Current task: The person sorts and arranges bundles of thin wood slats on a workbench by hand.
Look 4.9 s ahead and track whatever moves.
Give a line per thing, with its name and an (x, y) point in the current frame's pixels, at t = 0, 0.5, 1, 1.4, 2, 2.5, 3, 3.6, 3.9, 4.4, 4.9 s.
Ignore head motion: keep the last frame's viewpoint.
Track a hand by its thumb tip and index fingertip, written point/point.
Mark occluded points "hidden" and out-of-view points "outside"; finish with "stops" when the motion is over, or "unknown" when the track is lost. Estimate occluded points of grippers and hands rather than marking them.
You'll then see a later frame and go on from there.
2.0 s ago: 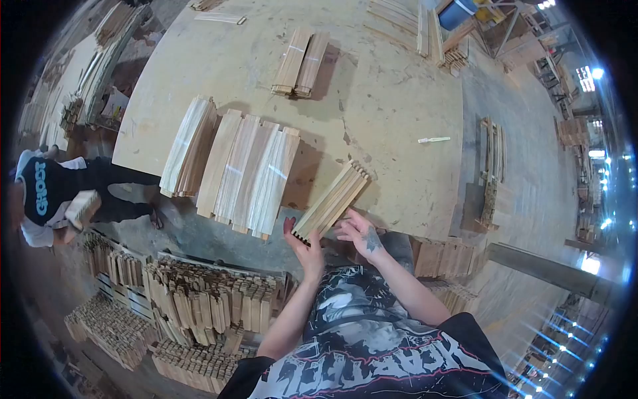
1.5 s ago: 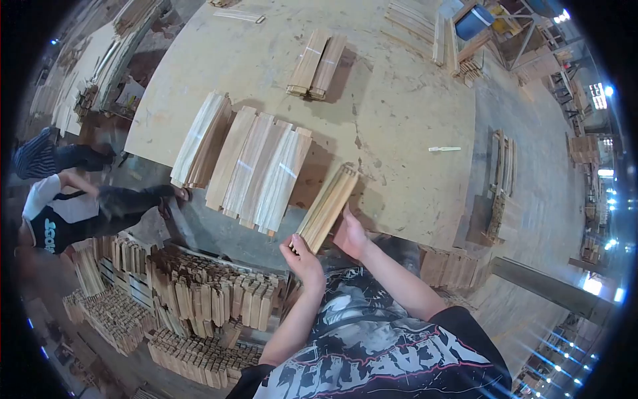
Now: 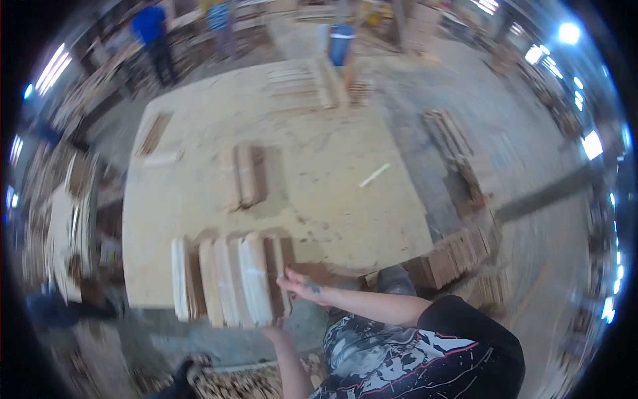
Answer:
left hand: (257, 318)/(264, 311) (323, 300)/(323, 303) (351, 305)/(344, 304) (399, 325)/(395, 319) (416, 362)/(411, 358) outside outside (478, 379)/(473, 378) (471, 374)/(466, 375) (492, 324)/(486, 327) (501, 307)/(493, 310)
right hand: (279, 279)/(286, 269) (380, 283)/(367, 280) (383, 372)/(380, 373) outside/(340, 398) outside/(332, 398) outside outside outside (491, 389)/(487, 389) (501, 354)/(497, 354) (496, 333)/(491, 330)

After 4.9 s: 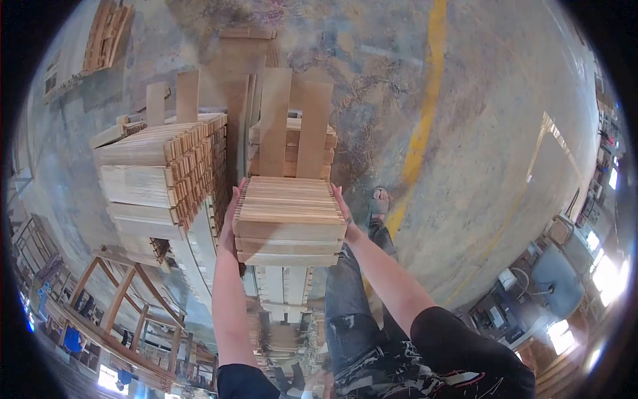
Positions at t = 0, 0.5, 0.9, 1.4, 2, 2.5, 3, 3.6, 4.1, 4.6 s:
large stack of wood slats: (289, 219) (321, 222) (367, 257) (364, 299) (424, 376) (387, 396) outside outside outside (210, 397)
left hand: (234, 188)/(248, 181) (265, 196)/(271, 187) (312, 236)/(320, 218) (298, 293)/(306, 272) (360, 391)/(370, 377) outside/(357, 398) outside outside outside (204, 398)/(203, 395)
right hand: (339, 185)/(323, 181) (357, 188)/(339, 187) (397, 213)/(380, 211) (398, 248)/(383, 238) (456, 355)/(435, 348) (368, 398)/(368, 389) outside/(333, 391) (292, 398)/(301, 395) outside (188, 388)/(195, 385)

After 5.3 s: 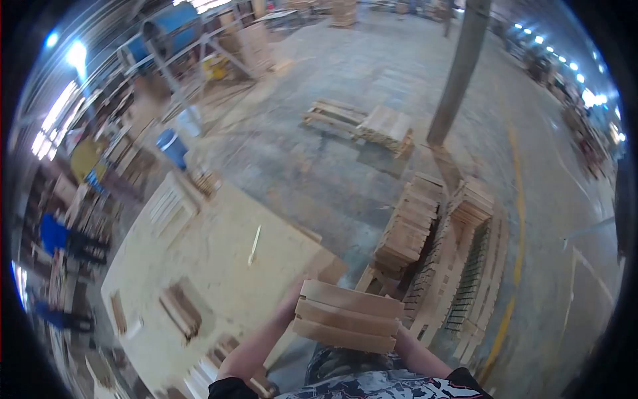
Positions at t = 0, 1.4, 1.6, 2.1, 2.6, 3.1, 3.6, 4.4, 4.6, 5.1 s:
large stack of wood slats: (348, 316) (318, 302) (312, 294) (297, 283) (283, 292) (288, 295) stops
few tan wood slats: hidden hidden hidden hidden (250, 342) (255, 342) (261, 345) (260, 351) (252, 350) (242, 342)
left hand: (308, 276)/(321, 282) (262, 282)/(281, 294) (264, 272)/(277, 284) (246, 254)/(261, 264) (240, 331)/(236, 332) (266, 345)/(251, 353) (259, 355)/(259, 357) (284, 375)/(284, 373) (270, 371)/(272, 369) (262, 353)/(242, 353)
right hand: (379, 303)/(366, 304) (353, 314)/(355, 304) (351, 302)/(352, 294) (345, 297)/(341, 298) (334, 312)/(326, 316) (357, 351)/(346, 356) (345, 349)/(338, 346) (296, 358)/(300, 363) (299, 355)/(301, 362) (309, 357)/(305, 365)

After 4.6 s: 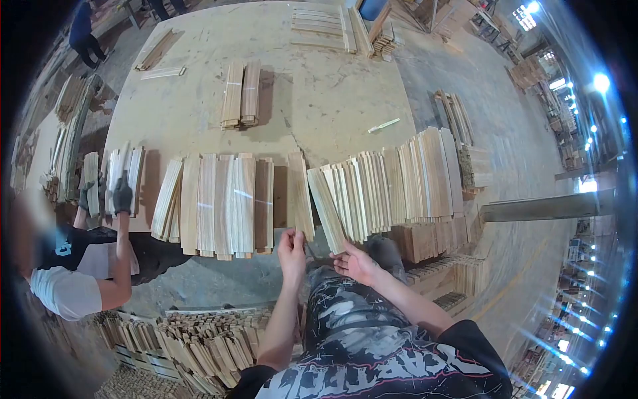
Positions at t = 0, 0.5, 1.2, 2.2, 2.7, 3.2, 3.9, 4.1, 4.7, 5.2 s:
few tan wood slats: (300, 197) (298, 179) (308, 216) (270, 205) stops
few pale wood slats: hidden hidden hidden (330, 198) (323, 209) (319, 209) (308, 209) (309, 209) (308, 162) (287, 104)
left hand: (300, 232)/(301, 232) (313, 208)/(293, 190) (311, 240)/(307, 228) (324, 256)/(316, 249) (319, 236)/(321, 231) (305, 233)/(310, 232) (307, 230)/(310, 229) (304, 233)/(309, 235) (322, 190)/(318, 191) (291, 119)/(286, 127)
right hand: (347, 242)/(335, 250) (347, 252)/(330, 256) (337, 250)/(325, 261) (275, 224)/(282, 202) (372, 242)/(367, 242) (358, 238)/(347, 245) (342, 243)/(331, 247) (341, 244)/(331, 248) (349, 243)/(338, 248) (380, 239)/(369, 241)

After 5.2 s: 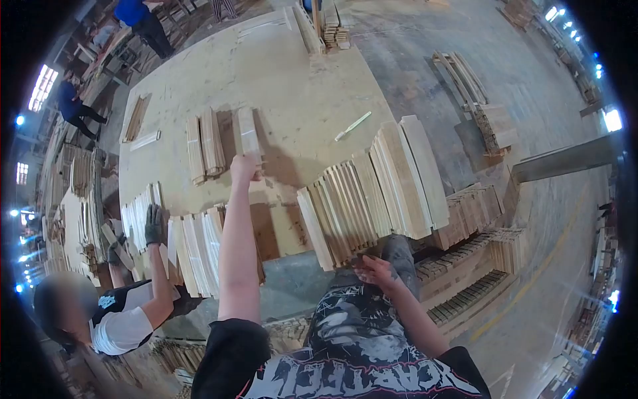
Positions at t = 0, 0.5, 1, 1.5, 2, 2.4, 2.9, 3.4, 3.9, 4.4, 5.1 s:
few pale wood slats: (248, 140) (234, 138) (229, 145) stops
fanned bunch of wood slats: (316, 227) (316, 227) (318, 227) (310, 238) (287, 242) (292, 242) (309, 241) (309, 243) (317, 240) (309, 240) (306, 241)
left hand: (251, 156)/(251, 163) (245, 145)/(240, 140) (321, 254)/(315, 243) (303, 259)/(304, 256) (287, 261)/(280, 261) (290, 266)/(286, 266) (304, 264)/(300, 264) (305, 266)/(301, 259) (317, 263)/(318, 256) (310, 259)/(315, 254) (307, 263)/(310, 254)
right hand: (364, 257)/(357, 258) (370, 258)/(363, 258) (352, 250)/(341, 257) (337, 262)/(330, 269) (329, 270)/(323, 273) (332, 267)/(325, 274) (342, 271)/(329, 280) (337, 265)/(329, 273) (339, 261)/(337, 267) (334, 275)/(334, 287) (345, 258)/(341, 269)

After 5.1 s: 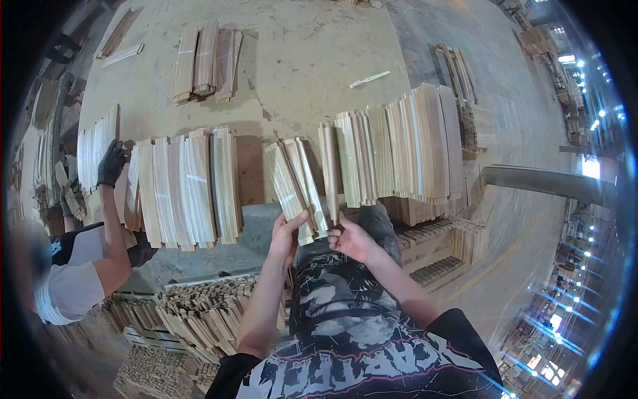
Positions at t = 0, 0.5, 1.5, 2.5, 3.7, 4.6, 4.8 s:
fanned bunch of wood slats: (298, 189) (299, 189) (306, 182) (311, 182) (306, 184) stops
left hand: (305, 213)/(305, 204) (312, 211)/(309, 203) (315, 204)/(318, 199) (315, 207)/(320, 200) (315, 210)/(321, 202) (316, 215)/(319, 206) (319, 215)/(318, 205)
right hand: (340, 213)/(335, 225) (354, 208)/(334, 215) (346, 208)/(336, 219) (358, 205)/(345, 216) (366, 202)/(354, 209) (363, 208)/(355, 211) (365, 204)/(358, 204)

